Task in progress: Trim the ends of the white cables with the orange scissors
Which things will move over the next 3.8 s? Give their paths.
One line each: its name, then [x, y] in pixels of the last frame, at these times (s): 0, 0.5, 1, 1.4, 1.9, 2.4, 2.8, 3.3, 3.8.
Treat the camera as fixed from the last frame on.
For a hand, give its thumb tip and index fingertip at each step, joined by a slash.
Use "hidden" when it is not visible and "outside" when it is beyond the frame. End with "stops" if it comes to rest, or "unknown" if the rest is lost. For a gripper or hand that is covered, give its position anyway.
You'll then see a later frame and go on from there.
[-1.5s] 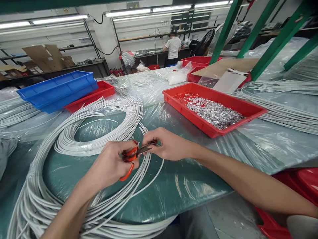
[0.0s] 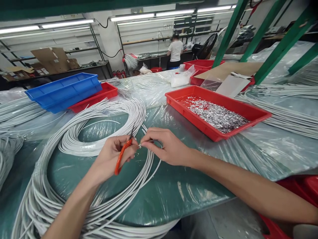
orange-handled scissors: [127, 145] [135, 148] [134, 148] [134, 147] [134, 149] stops
single white cable: [160, 161] [160, 153] [160, 153] [160, 153] [161, 153] [164, 159] [162, 161] [161, 154] [164, 157]
left hand: [139, 146]/[134, 153] [145, 149]/[135, 159] [146, 149]/[138, 159] [144, 149]/[136, 159] [146, 151]/[137, 162] [146, 149]/[140, 158] [146, 150]/[140, 160] [145, 152]/[138, 161] [147, 151]/[138, 163]
right hand: [143, 142]/[144, 147] [146, 128]/[148, 137] [145, 130]/[147, 138] [145, 131]/[145, 137] [145, 135]/[150, 138] [147, 139]/[150, 145] [146, 138]/[149, 145] [143, 141]/[145, 143] [145, 138]/[146, 145]

